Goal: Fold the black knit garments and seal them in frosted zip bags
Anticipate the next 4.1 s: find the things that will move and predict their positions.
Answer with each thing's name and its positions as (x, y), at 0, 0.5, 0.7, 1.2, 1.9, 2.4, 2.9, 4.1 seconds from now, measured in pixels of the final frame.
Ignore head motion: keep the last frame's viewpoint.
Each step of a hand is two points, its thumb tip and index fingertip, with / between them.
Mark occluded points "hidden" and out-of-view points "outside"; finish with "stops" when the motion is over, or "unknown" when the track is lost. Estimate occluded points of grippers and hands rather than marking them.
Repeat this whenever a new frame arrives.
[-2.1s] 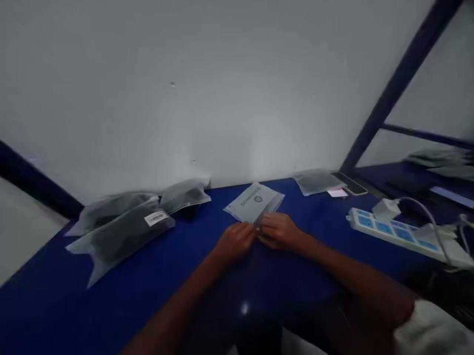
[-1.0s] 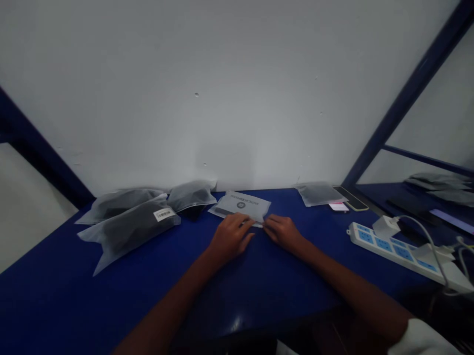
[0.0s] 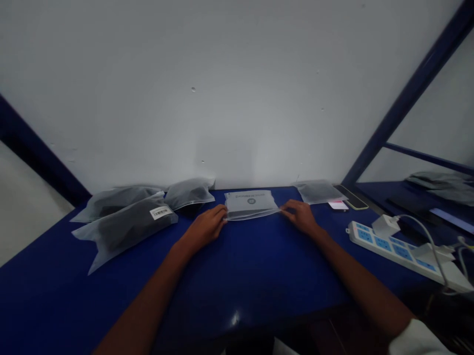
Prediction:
frosted zip bag with round logo: (250, 204) (251, 206) (253, 204) (256, 205) (259, 210) (236, 199) (247, 193) (247, 193)
black knit garment: hidden hidden hidden hidden hidden (261, 216) (258, 214) (247, 219)
left hand: (225, 220)/(230, 218) (235, 228)/(243, 225) (242, 228)/(249, 223) (250, 232)/(257, 230) (242, 230)/(253, 230) (215, 218)/(226, 210) (248, 242)/(255, 241) (212, 224)/(203, 220)
right hand: (280, 210)/(280, 212) (275, 218)/(276, 210) (264, 224)/(263, 215) (256, 237)/(254, 234) (268, 224)/(257, 220) (269, 207)/(269, 200) (262, 243)/(259, 229) (281, 215)/(284, 205)

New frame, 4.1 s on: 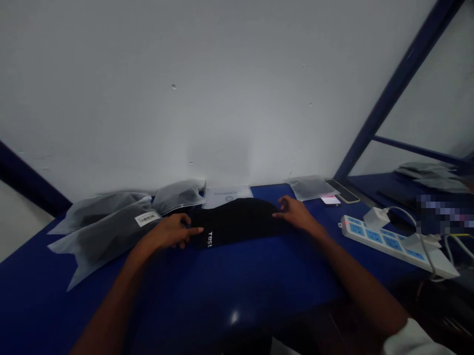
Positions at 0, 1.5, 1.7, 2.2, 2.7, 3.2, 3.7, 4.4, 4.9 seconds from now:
frosted zip bag with round logo: (227, 194) (227, 194) (227, 194) (227, 194) (227, 194) (229, 205) (230, 204) (246, 209) (246, 207)
black knit garment: (238, 221) (252, 217) (253, 218) (244, 220) (255, 233) (264, 209) (287, 190) (242, 251) (248, 234)
left hand: (202, 228)/(192, 225) (239, 231)/(246, 219) (241, 233)/(250, 221) (233, 222)/(234, 221) (241, 227)/(234, 224) (215, 218)/(213, 215) (212, 220)/(223, 215) (230, 227)/(237, 211) (235, 230)/(246, 213)
right hand: (274, 214)/(277, 204) (278, 225)/(272, 205) (280, 219)/(274, 202) (245, 258)/(235, 227) (256, 233)/(262, 221) (267, 204)/(267, 198) (277, 196)/(273, 188) (247, 241)/(231, 232) (255, 223)/(244, 211)

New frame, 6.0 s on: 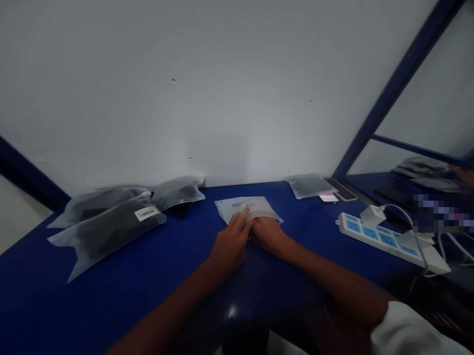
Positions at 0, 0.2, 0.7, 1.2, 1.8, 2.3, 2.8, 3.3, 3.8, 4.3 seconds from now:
frosted zip bag with round logo: (247, 208) (247, 207) (244, 206) (241, 208) (243, 207) (246, 207) (244, 204) (238, 197) (229, 201) (225, 205)
black knit garment: (251, 233) (247, 232) (244, 227) (246, 224) hidden hidden hidden hidden hidden hidden
left hand: (236, 241)/(254, 218) (240, 241)/(251, 218) (231, 225)/(242, 221) (224, 225)/(233, 216) (231, 232)/(237, 227) (246, 234)/(249, 235) (241, 227)/(246, 229) (215, 207)/(217, 210) (234, 224)/(239, 217) (236, 224)/(241, 224)

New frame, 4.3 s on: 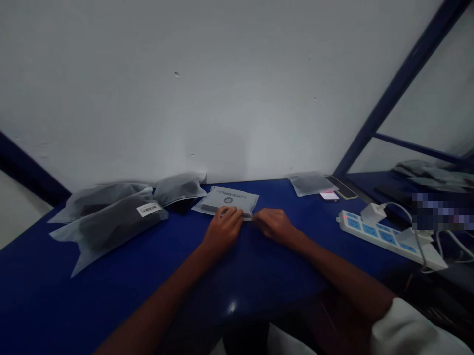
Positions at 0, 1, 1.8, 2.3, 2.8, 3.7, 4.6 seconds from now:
frosted zip bag with round logo: (227, 201) (240, 199) (252, 201) (243, 196) (241, 202) (243, 191) (243, 191)
black knit garment: hidden hidden (249, 220) (255, 212) (278, 185) (250, 240) (245, 231)
left hand: (239, 220)/(243, 220) (227, 217)/(223, 216) (239, 218)/(241, 218) (231, 212)/(238, 205) (228, 217)/(230, 218) (241, 237)/(245, 225) (234, 229)/(235, 206)
right hand: (257, 218)/(257, 223) (273, 201)/(270, 204) (256, 217)/(247, 214) (268, 208)/(260, 206) (282, 191)/(279, 183) (282, 248)/(257, 218) (265, 245)/(251, 205)

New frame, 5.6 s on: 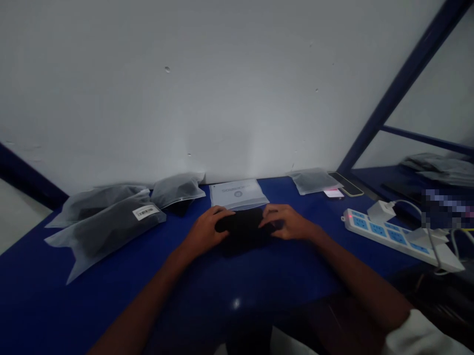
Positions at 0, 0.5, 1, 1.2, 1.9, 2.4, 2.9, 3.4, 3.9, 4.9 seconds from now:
frosted zip bag with round logo: (238, 193) (238, 193) (238, 193) (238, 193) (238, 193) (238, 193) (238, 193) (238, 193) (238, 193) (227, 195)
black knit garment: (244, 229) (241, 228) (240, 234) (240, 220) (246, 227) (252, 227) (247, 225) (247, 221) (250, 223) (267, 220)
left hand: (229, 229)/(236, 215) (229, 231)/(234, 218) (235, 232)/(224, 227) (236, 226)/(220, 219) (247, 227)/(245, 213) (236, 224)/(241, 212) (245, 229)/(239, 212) (243, 221)/(235, 210) (230, 203)/(243, 217) (224, 220)/(236, 215)
right hand: (268, 231)/(257, 228) (262, 239)/(261, 238) (260, 240)/(261, 219) (258, 235)/(252, 206) (257, 216)/(252, 209) (261, 222)/(252, 216) (257, 237)/(245, 209) (257, 229)/(255, 192) (254, 217)/(249, 208) (265, 223)/(259, 212)

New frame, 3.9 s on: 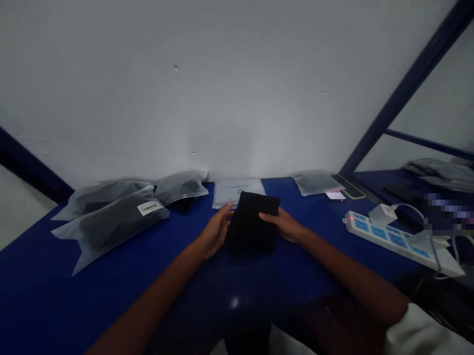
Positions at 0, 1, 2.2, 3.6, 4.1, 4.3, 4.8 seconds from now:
frosted zip bag with round logo: (237, 189) (232, 193) (243, 192) (240, 198) stops
black knit garment: (253, 222) (270, 219) (250, 232) (253, 223) (252, 226) (252, 223) (248, 226)
left hand: (234, 202)/(246, 216) (227, 218)/(238, 214) (236, 215)/(242, 198) (234, 224)/(248, 204) (239, 229)/(256, 206) (235, 228)/(254, 206) (229, 230)/(245, 212)
right hand: (257, 216)/(252, 207) (267, 222)/(262, 211) (259, 231)/(243, 232) (258, 215)/(245, 203) (260, 227)/(245, 209) (260, 225)/(246, 207) (261, 225)/(242, 209)

